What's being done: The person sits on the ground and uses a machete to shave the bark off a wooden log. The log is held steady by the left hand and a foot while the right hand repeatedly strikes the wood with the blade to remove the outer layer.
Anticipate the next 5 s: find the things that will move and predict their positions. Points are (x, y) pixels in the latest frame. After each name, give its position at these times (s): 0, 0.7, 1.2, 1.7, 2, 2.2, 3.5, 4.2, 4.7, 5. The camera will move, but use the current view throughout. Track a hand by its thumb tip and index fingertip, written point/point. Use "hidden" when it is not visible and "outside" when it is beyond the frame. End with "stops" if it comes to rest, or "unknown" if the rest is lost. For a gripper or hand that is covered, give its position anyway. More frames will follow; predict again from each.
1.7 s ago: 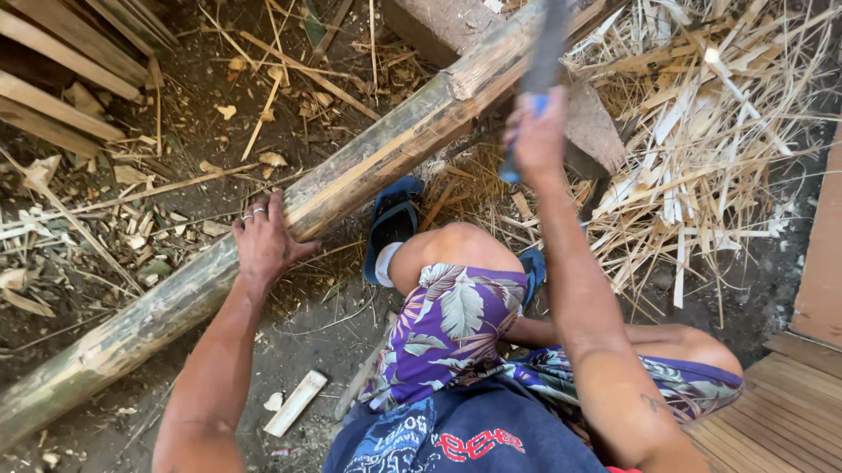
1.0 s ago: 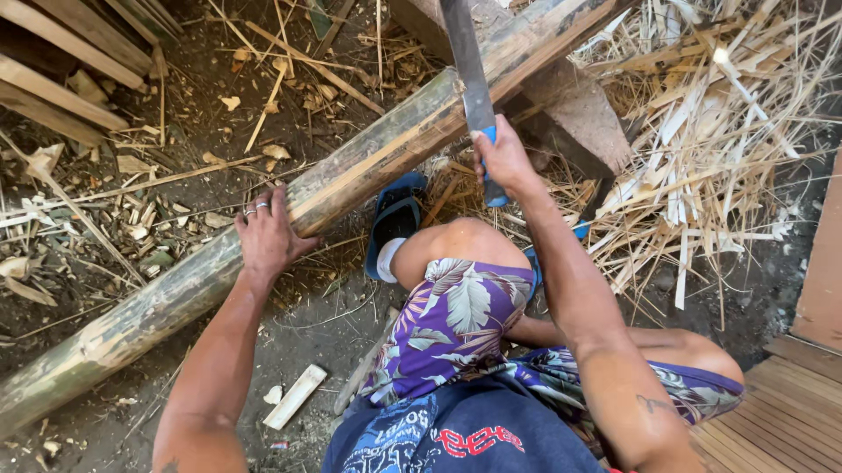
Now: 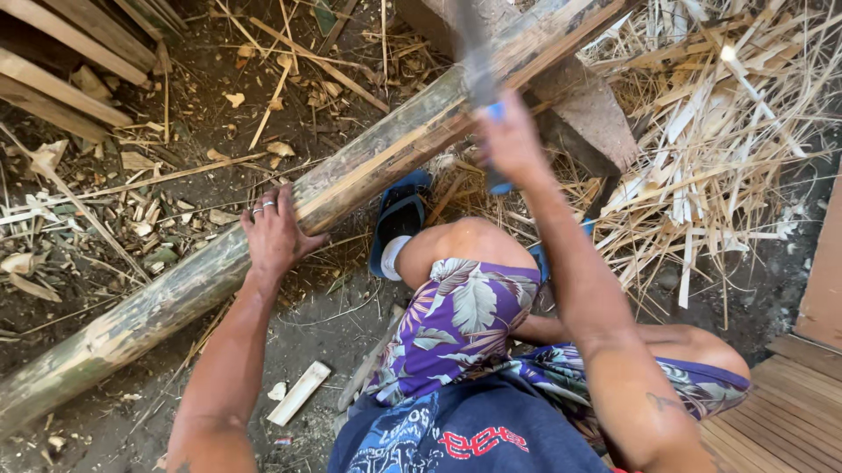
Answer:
machete with blue handle: (482, 76) (463, 91) (451, 110) (443, 139) (451, 132) (530, 99) (520, 112) (657, 81) (542, 109) (541, 107)
long bamboo log: (316, 200) (319, 194) (319, 195) (318, 191) (319, 188) (317, 194) (342, 189) (339, 186) (338, 191) (333, 190)
left hand: (325, 242)/(282, 184) (325, 240)/(282, 180) (325, 242)/(282, 182) (324, 238)/(283, 175) (323, 234)/(280, 173) (321, 237)/(280, 178) (374, 208)/(343, 145) (369, 209)/(337, 145) (371, 212)/(331, 157) (369, 211)/(329, 149)
right hand: (474, 113)/(482, 108) (473, 141)/(475, 138) (470, 147)/(473, 144) (476, 195)/(498, 182) (486, 181)/(513, 177) (532, 149)/(555, 156) (532, 161)/(555, 165) (635, 109)/(634, 131) (550, 154)/(574, 162) (554, 156)/(577, 159)

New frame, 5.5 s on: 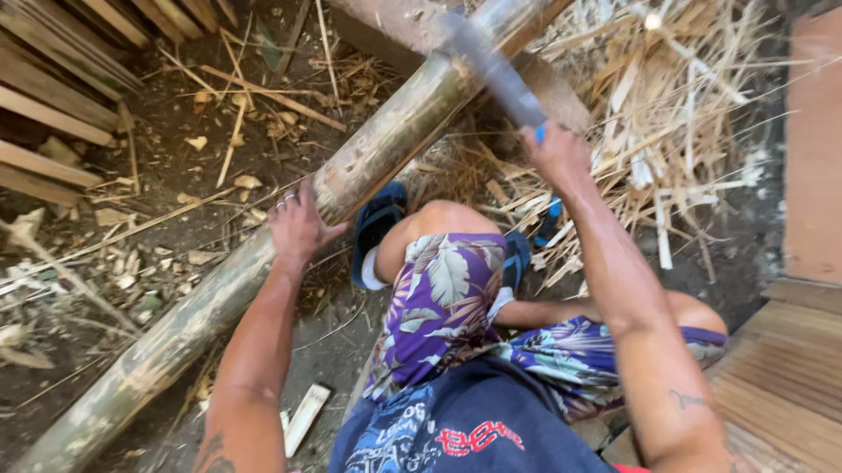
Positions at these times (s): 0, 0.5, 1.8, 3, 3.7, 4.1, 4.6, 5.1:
machete with blue handle: (509, 89) (491, 105) (530, 84) (457, 117) (433, 125) (432, 135) (416, 170) (488, 88)
left hand: (346, 229)/(304, 178) (355, 235)/(311, 185) (359, 235)/(317, 190) (336, 229)/(297, 172) (338, 230)/(306, 172) (332, 229)/(302, 175) stops
right hand: (520, 129)/(545, 137) (507, 145)/(535, 151) (525, 127)/(548, 133) (482, 157)/(508, 152) (464, 163)/(493, 154) (465, 171)/(491, 168) (456, 194)/(480, 176) (498, 137)/(520, 141)

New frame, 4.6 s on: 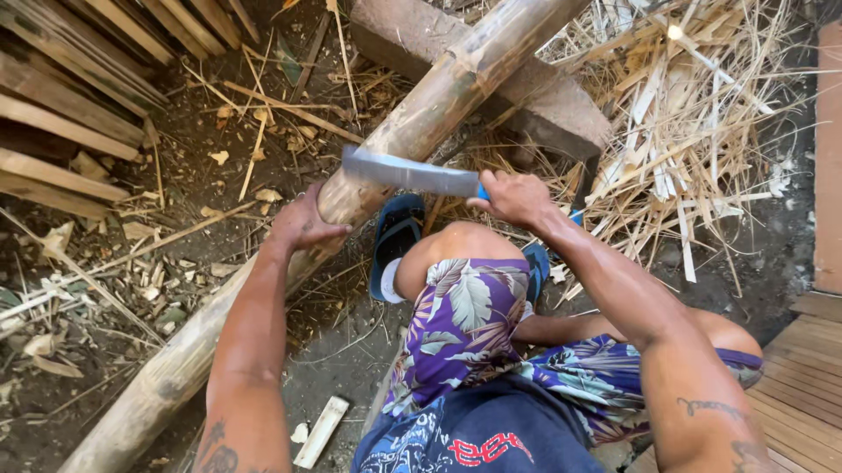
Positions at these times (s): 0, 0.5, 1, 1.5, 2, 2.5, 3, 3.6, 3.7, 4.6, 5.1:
machete with blue handle: (432, 179) (505, 97) (443, 150) (461, 162) (498, 117) (505, 109) (516, 99) (529, 81) (527, 79) (498, 110) (500, 106)
long bamboo log: (329, 214) (326, 212) (343, 211) (342, 212) (335, 219) (340, 220) (347, 213) (379, 199) (376, 196) (346, 201) (348, 202)
left hand: (348, 235)/(322, 181) (345, 234)/(317, 184) (360, 240)/(323, 183) (359, 241)/(321, 187) (362, 243)/(326, 189) (366, 245)/(330, 195) (368, 247)/(333, 197) (368, 229)/(359, 180) (369, 225)/(357, 176) (370, 222)/(332, 166) (367, 226)/(333, 170)
right hand: (472, 202)/(496, 185) (515, 145)/(536, 149) (482, 186)/(503, 178) (500, 182)/(528, 170) (520, 153)/(550, 152) (526, 143)/(551, 149) (535, 143)/(560, 144) (479, 121)/(491, 129) (476, 119)/(484, 128) (515, 162)/(536, 167) (517, 151)/(540, 157)

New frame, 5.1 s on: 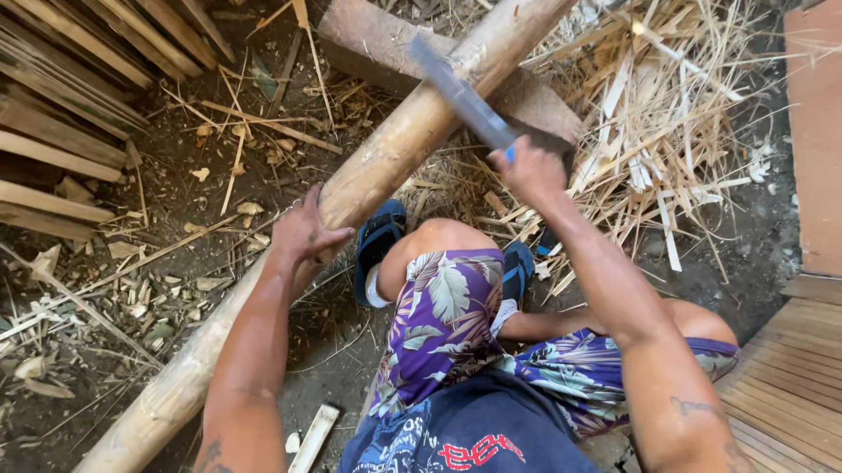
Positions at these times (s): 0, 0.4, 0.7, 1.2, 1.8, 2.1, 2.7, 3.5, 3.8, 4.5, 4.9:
machete with blue handle: (475, 109) (464, 117) (562, 75) (472, 112) (443, 145) (509, 103) (469, 133) (493, 116) (549, 101) (547, 88) (573, 80)
long bamboo log: (331, 215) (328, 211) (327, 210) (328, 214) (329, 221) (331, 227) (336, 227) (337, 234) (337, 238) (341, 243) (338, 246)
left hand: (352, 238)/(315, 184) (349, 234)/(311, 180) (347, 232)/(313, 177) (341, 232)/(313, 180) (352, 242)/(317, 187) (356, 246)/(320, 190) (361, 249)/(323, 194) (367, 255)/(324, 201) (370, 257)/(327, 205) (374, 264)/(334, 213) (371, 266)/(332, 218)
right hand: (495, 153)/(520, 157) (490, 171)/(514, 169) (554, 108)/(564, 112) (496, 160)/(520, 163) (481, 187)/(501, 181) (522, 141)/(544, 146) (497, 177)/(523, 177) (512, 173)/(532, 169) (553, 141)/(567, 151) (551, 137)/(573, 154) (574, 112)/(592, 136)

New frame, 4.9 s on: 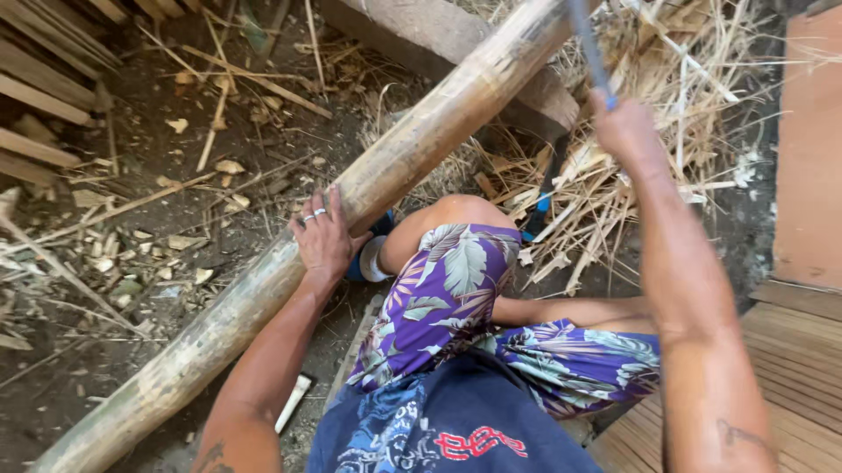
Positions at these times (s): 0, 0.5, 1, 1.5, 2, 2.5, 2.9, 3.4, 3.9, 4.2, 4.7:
machete with blue handle: (592, 59) (520, 35) (539, 10) (440, 84) (457, 85) outside outside outside outside outside outside
long bamboo log: (337, 215) (329, 159) (419, 108) (373, 160) (337, 151) (366, 131) (373, 132) (367, 133) (368, 131) (364, 139) (360, 140)
left hand: (369, 238)/(333, 185) (387, 135)/(349, 87) (447, 49)/(439, 72) (349, 127)/(352, 152) (385, 160)/(348, 87) (386, 161)/(343, 90) (377, 174)/(338, 105) (373, 173)/(332, 105) (378, 171)/(336, 104) (375, 173)/(335, 106) (377, 181)/(335, 113)
right hand: (590, 93)/(604, 120) (515, 96)/(536, 101) (502, 63)/(508, 89) (451, 150)/(459, 139) (465, 146)/(485, 138) outside outside (611, 3)/outside (556, 46)/(557, 40) outside outside

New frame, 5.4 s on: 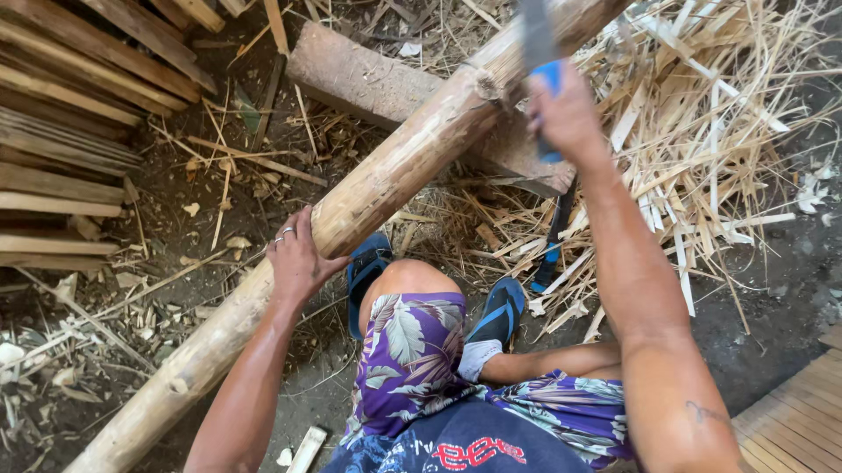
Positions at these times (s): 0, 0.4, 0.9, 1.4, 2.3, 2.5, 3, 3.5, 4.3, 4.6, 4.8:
machete with blue handle: (539, 46) (417, 117) (513, 122) (455, 152) (435, 160) (405, 208) (392, 220) (480, 148) (518, 143) (405, 239) (441, 183)
long bamboo log: (331, 227) (332, 231) (347, 249) (359, 230) (286, 283) (288, 276) (290, 272) (293, 274) (291, 276) (301, 284) (304, 279)
left hand: (350, 263)/(305, 208) (357, 263)/(308, 209) (339, 219)/(353, 244) (310, 249)/(313, 273) (332, 288)/(282, 238) (333, 287)/(284, 234) (327, 284)/(285, 236) (333, 281)/(290, 230) (327, 284)/(283, 235) (340, 292)/(291, 244) (342, 293)/(293, 246)
right hand: (532, 80)/(538, 74) (450, 172)/(462, 164) (474, 173)/(496, 172) (468, 215)/(487, 202) (476, 209)/(504, 204) (459, 247)/(476, 230) (451, 244)/(469, 235) (489, 193)/(513, 197) (518, 191)/(537, 200) (459, 247)/(486, 232) (473, 232)/(501, 230)

